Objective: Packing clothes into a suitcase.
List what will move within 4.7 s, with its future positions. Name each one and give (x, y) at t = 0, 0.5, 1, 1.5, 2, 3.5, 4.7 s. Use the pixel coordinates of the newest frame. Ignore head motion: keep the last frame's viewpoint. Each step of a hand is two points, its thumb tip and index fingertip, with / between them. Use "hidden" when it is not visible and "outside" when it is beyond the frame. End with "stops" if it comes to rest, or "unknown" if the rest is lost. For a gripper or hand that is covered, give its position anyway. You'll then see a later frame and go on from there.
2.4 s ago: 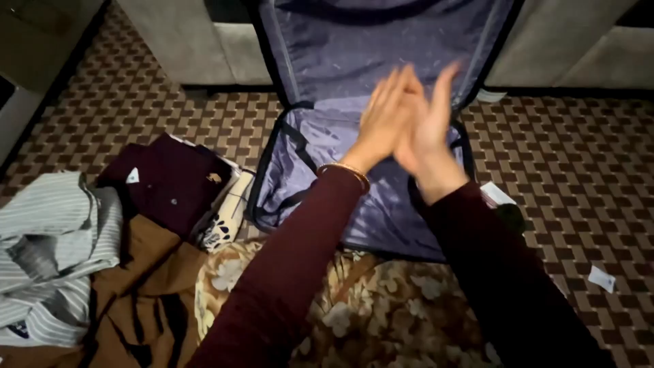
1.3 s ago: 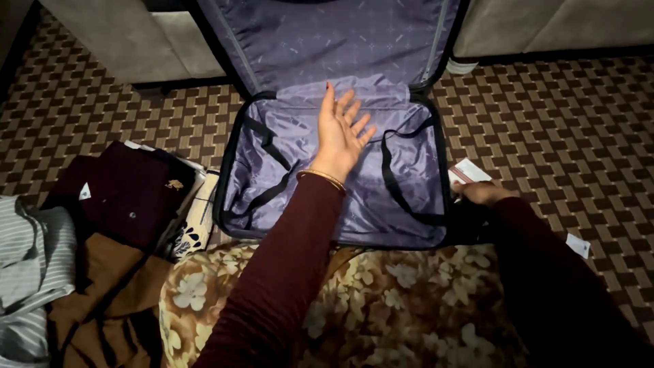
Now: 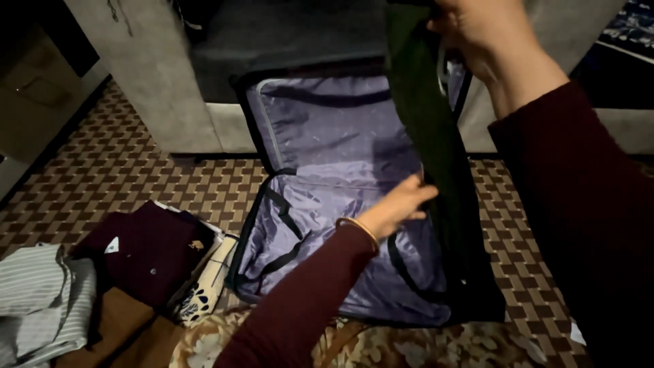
dark green cloth with white ring pattern: (434, 138) (383, 145) (391, 111) (390, 131) (363, 137) (331, 132) (332, 142)
left hand: (438, 187)/(440, 175) (328, 24)/(333, 19) outside (357, 35)/outside (316, 61)/(321, 57) (250, 80)/(248, 70) (299, 79)/(303, 43)

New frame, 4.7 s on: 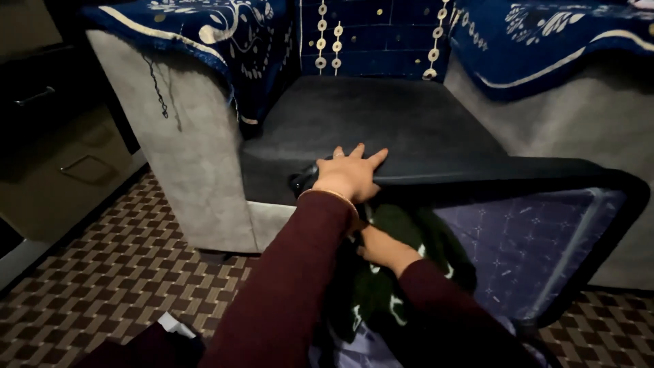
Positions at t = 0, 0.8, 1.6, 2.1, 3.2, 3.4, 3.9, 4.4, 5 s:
dark green cloth with white ring pattern: (404, 261) (451, 255) (419, 319) (470, 331) (441, 360) (449, 297) (427, 238) (486, 243) (485, 318)
left hand: (378, 192)/(385, 149) (377, 194)/(381, 151) (379, 195)/(385, 152) (374, 195)/(381, 154) (370, 195)/(380, 157) (367, 197)/(378, 158) (366, 198)/(380, 161) (371, 207)/(383, 167) (346, 354)/(328, 305)
right hand: (358, 251)/(355, 230) (412, 217)/(429, 203) (326, 301)/(322, 291) (479, 318)/(503, 309) (472, 341)/(465, 342) (499, 256)/(477, 245) (410, 217)/(413, 184) (505, 222)/(513, 193) (513, 269)/(532, 262)

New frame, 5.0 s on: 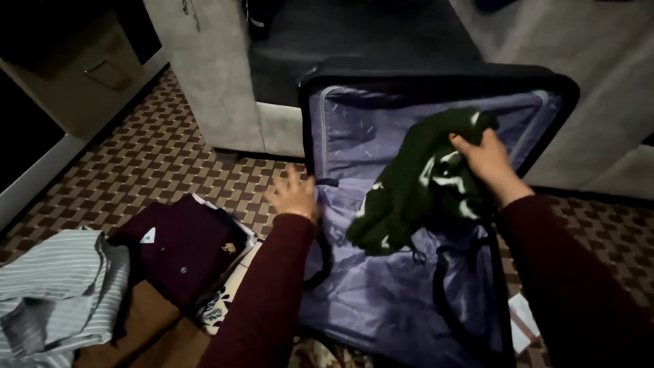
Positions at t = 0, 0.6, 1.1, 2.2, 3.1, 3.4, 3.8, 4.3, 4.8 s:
dark green cloth with white ring pattern: (429, 179) (373, 244) (399, 242) (373, 270) (361, 245) (364, 247) (385, 252) (369, 250) (386, 253)
left hand: (322, 207)/(310, 174) (296, 222)/(304, 205) (295, 225)/(301, 204) (296, 239)/(289, 211) (300, 233)/(289, 208) stops
right hand: (454, 138)/(471, 136) (358, 213)/(359, 200) (383, 247)/(397, 228) (389, 272)/(389, 272) (308, 273)/(315, 233) (306, 271)/(309, 257) (359, 288)/(361, 264) (310, 267)/(311, 265) (352, 246)/(353, 254)

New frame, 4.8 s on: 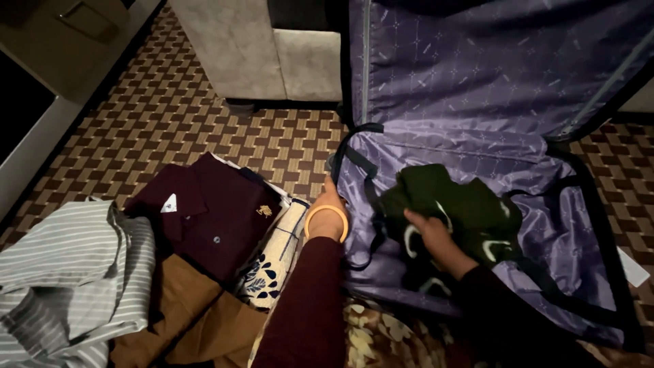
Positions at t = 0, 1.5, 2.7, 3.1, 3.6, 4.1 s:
dark green cloth with white ring pattern: (450, 220) (441, 224) (435, 237) (449, 243) (454, 251) (444, 245)
right hand: (407, 213)/(405, 222) (401, 246)/(386, 229) (355, 288)/(356, 279) (407, 291)/(414, 291) (452, 332)/(444, 315) (343, 287)/(344, 283)

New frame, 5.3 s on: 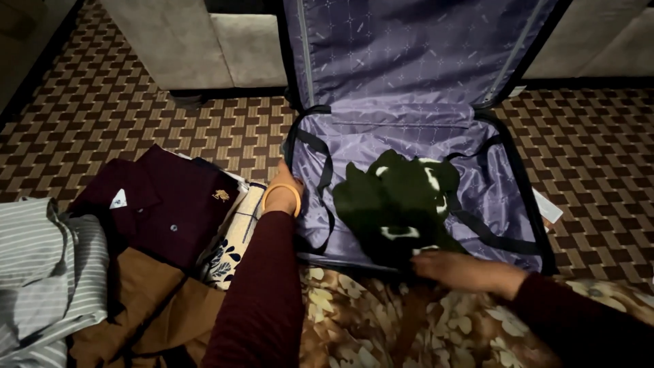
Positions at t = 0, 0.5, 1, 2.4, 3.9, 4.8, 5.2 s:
dark green cloth with white ring pattern: (396, 208) (394, 204) (419, 206) (441, 196) (450, 195) (394, 185) (452, 191)
right hand: (420, 270)/(411, 261) (379, 275)/(371, 261) (450, 279)/(438, 262) (531, 203)/(519, 200) (460, 204)/(459, 191) (366, 213)/(369, 182) (444, 210)/(443, 187)

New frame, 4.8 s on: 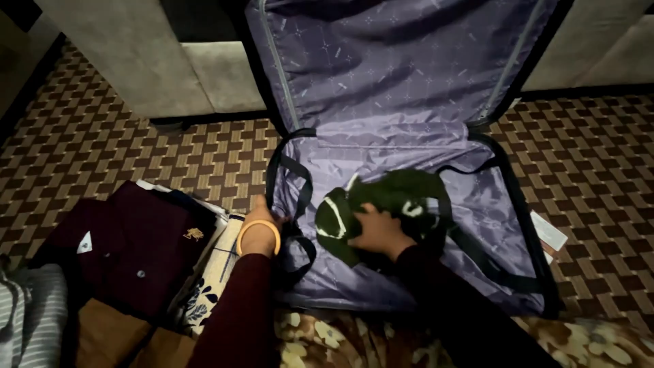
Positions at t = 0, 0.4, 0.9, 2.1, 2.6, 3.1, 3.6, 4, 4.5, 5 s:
dark green cloth with white ring pattern: (383, 217) (444, 222) (346, 226) (433, 195) (359, 218) (407, 216) (375, 206) (389, 208) (398, 196) (387, 184)
left hand: (286, 220)/(263, 203) (288, 219)/(262, 203) (287, 202)/(263, 199) stops
right hand: (354, 248)/(357, 214) (436, 243)/(435, 216) (314, 264)/(316, 232) (403, 183)/(431, 165) (352, 248)/(350, 218) (394, 229)/(408, 206) (415, 187)/(407, 194) (393, 204)/(394, 193) (401, 210)/(404, 171) (358, 185)/(377, 168)

